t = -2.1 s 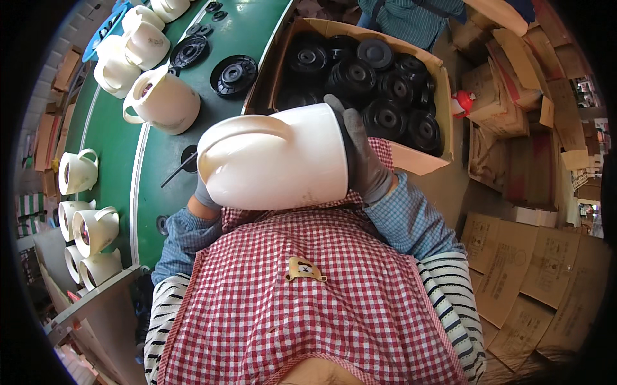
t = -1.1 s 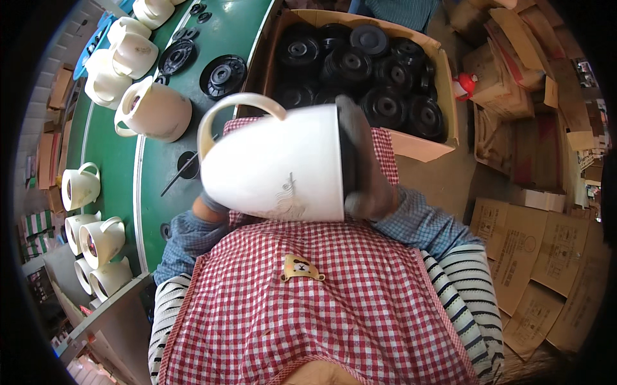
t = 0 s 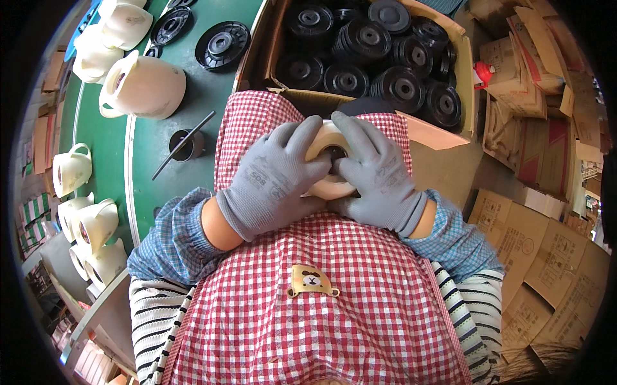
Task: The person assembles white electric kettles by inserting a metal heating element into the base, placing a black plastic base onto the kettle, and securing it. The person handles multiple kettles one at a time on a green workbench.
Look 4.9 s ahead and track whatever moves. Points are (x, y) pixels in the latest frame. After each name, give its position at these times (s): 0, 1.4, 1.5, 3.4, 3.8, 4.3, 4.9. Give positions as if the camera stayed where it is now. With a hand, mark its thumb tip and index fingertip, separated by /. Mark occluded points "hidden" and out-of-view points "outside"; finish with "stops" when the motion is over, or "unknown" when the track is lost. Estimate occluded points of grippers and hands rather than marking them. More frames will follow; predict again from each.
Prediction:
white kettle: (330, 162) (333, 153) (336, 150) (323, 151) stops
metal socket wrench with T-bar handle: (186, 145) (186, 145) (186, 145) (323, 121) (332, 124) (331, 129) (328, 142)
black round kettle base: hidden (340, 145) (343, 139) (313, 133) stops
left hand: (313, 200)/(326, 163) (267, 128)/(259, 97) (236, 122)/(223, 92) (304, 86)/(314, 70) (292, 97)/(284, 77) (309, 77)/(306, 70) (318, 93)/(322, 87)
right hand: (338, 198)/(341, 165) (351, 125)/(350, 100) (356, 118)/(353, 94) (332, 131)/(305, 105) (364, 130)/(326, 112) (344, 147)/(318, 106) (329, 153)/(305, 114)

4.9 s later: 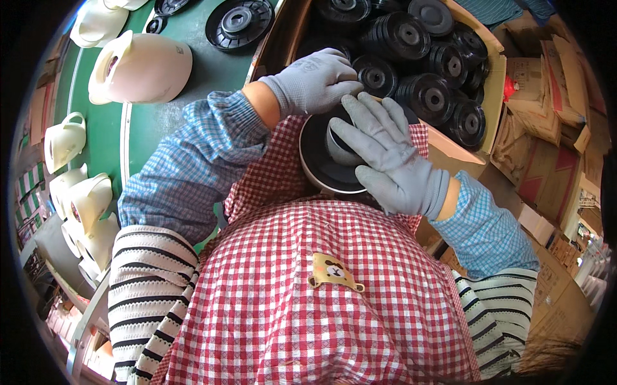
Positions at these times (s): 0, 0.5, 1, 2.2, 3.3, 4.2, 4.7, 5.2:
white kettle: (337, 159) (337, 159) (337, 159) (337, 159) (337, 143) (79, 62) (80, 53) (80, 53)
white kettle: (143, 68) (143, 68) (143, 68) (143, 68) (143, 68) (143, 68) (143, 68) (171, 83)
metal socket wrench with T-bar handle: (345, 140) (361, 129) (356, 128) (355, 129) (422, 118) (419, 125) (403, 129) (427, 137)
black round kettle base: (339, 152) (339, 152) (338, 140) (356, 148) (342, 74) hidden hidden hidden
left hand: (349, 94)/(353, 87) (356, 69)/(369, 51) (399, 220)/(398, 206) (342, 142)/(333, 120) (300, 146)/(309, 137) (93, 64)/(91, 72) (113, 67)/(123, 71) (161, 135)/(141, 113)
right hand: (357, 172)/(336, 123) (371, 142)/(351, 99) (336, 74)/(332, 83) (374, 147)/(345, 103) (423, 137)/(422, 118) (431, 151)/(428, 137) (418, 160)/(419, 140) (432, 164)/(438, 128)

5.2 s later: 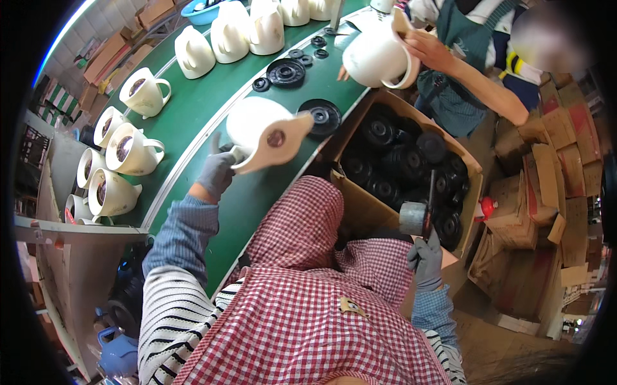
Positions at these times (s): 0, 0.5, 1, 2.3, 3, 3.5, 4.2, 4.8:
white kettle: (264, 133) (345, 241) (362, 247) (362, 247) (362, 247) (358, 235) (193, 65) (220, 58)
metal socket wrench with T-bar handle: (416, 218) (450, 247) (395, 240) (389, 224) (399, 226) (425, 207) (413, 205) (404, 207)
black round kettle base: hidden (357, 213) (381, 250) (368, 229) (383, 237) (374, 210) hidden hidden
left hand: (236, 162)/(222, 138) (307, 238)/(317, 229) (335, 231)/(346, 221) (404, 296)/(407, 281) (371, 189)/(357, 209) (315, 251)/(330, 248) (177, 85)/(176, 84) (213, 117)/(220, 123)
right hand: (418, 241)/(424, 220) (441, 262)/(445, 242) (418, 249)/(415, 227) (456, 199)/(400, 177) (406, 237)/(403, 230) (424, 223)/(418, 219) (424, 212)/(415, 225) (418, 211)/(409, 221)

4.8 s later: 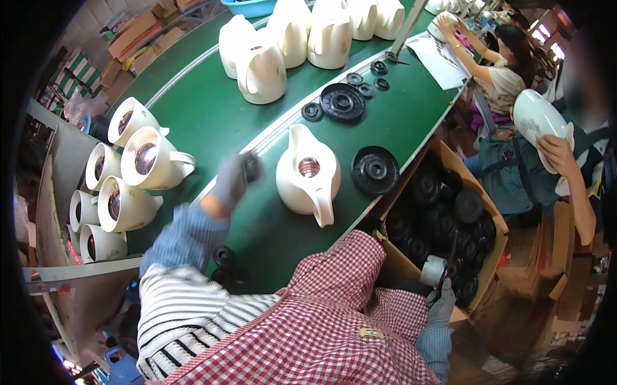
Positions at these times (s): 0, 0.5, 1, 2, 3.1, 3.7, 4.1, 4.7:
white kettle: (308, 178) (305, 168) (390, 285) (377, 305) (377, 305) (377, 305) (383, 283) (308, 73)
metal socket wrench with T-bar handle: (436, 271) (442, 288) (467, 307) (416, 300) (421, 295) (415, 291) (446, 270) (427, 267)
black round kettle base: hidden hidden (408, 262) (414, 310) (422, 298) (426, 304) hidden hidden
left hand: (249, 147)/(256, 155) (319, 201)/(327, 194) (353, 291)/(364, 274) (421, 267)/(422, 267) (429, 362)/(427, 347) (392, 291)/(409, 274) (341, 290)/(348, 283) (283, 80)/(274, 78)
right hand: (448, 279)/(436, 285) (451, 300)/(434, 303) (471, 323)/(462, 314) (431, 323)/(440, 300) (437, 268)/(423, 259) (444, 285)/(435, 292) (457, 284)/(440, 286) (442, 275)/(432, 285)

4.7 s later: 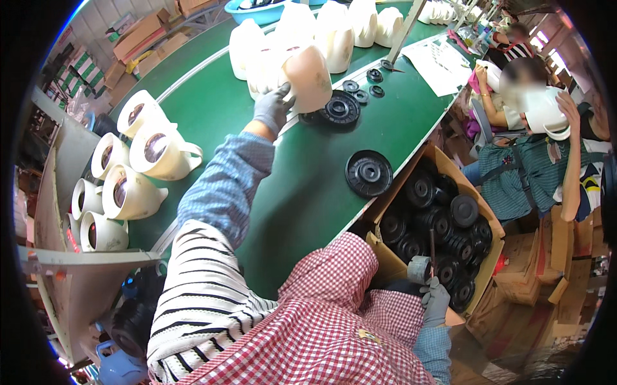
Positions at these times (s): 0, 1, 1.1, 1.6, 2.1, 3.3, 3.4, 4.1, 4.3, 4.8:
white kettle: (307, 79) (311, 66) (314, 56) (312, 58) (316, 62) stops
white kettle: (162, 151) (162, 151) (162, 151) (162, 151) (162, 151) (441, 331) (439, 314) (283, 254) (233, 225) (209, 245)
metal socket wrench with T-bar handle: (421, 269) (420, 276) (423, 274) (420, 274) (325, 199) (311, 195) stops
stack of black kettle bases: hidden hidden hidden hidden hidden hidden hidden (473, 290) (473, 290) (435, 279)
left hand: (283, 85)/(275, 84) (301, 62)/(295, 61) (320, 83)/(323, 73) (312, 73)/(313, 73) (271, 174)/(274, 160) (372, 288)/(384, 271) (377, 289)/(391, 278) (343, 249)/(356, 239) (331, 241)/(343, 231) (298, 238)/(311, 228)
right hand: (436, 277)/(426, 287) (434, 287)/(426, 297) (436, 285)/(427, 296) (433, 284)/(425, 293) (344, 206)/(350, 216) (478, 321)/(470, 295) (486, 325)/(477, 300) (417, 298)/(423, 261) (446, 254)/(449, 242) (438, 280)/(425, 263)

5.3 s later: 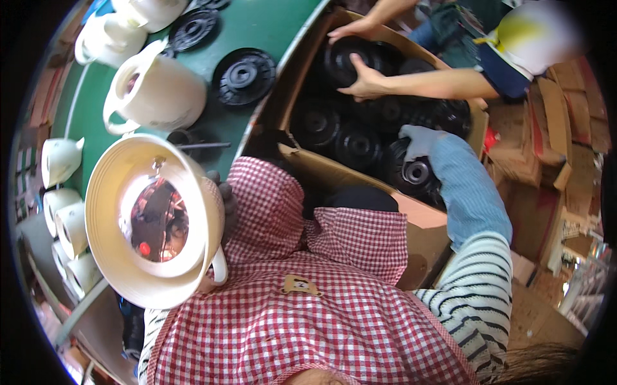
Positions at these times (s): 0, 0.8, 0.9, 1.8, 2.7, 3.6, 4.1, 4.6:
white kettle: (154, 221) (157, 232) (163, 221) (176, 191) (229, 192) (242, 205) (248, 215) (246, 191)
stack of black kettle bases: (412, 168) (191, 185) (187, 192) (170, 211) stops
black round kettle base: hidden hidden hidden (256, 284) (244, 288) (274, 301) (282, 312) (285, 326)
left hand: (169, 204)/(181, 180) (129, 250)/(131, 227) (132, 247)/(134, 225) (156, 223)/(169, 203) (189, 209)/(213, 195) (191, 230)/(216, 215) (201, 233)/(232, 222) (201, 216)/(232, 206)
right hand: (410, 162)/(401, 137) (196, 160)/(219, 139) (189, 167)/(209, 145) (250, 311)/(238, 252) (270, 323)/(235, 254) (293, 332)/(261, 292) (298, 336)/(269, 303) (299, 345)/(272, 303)

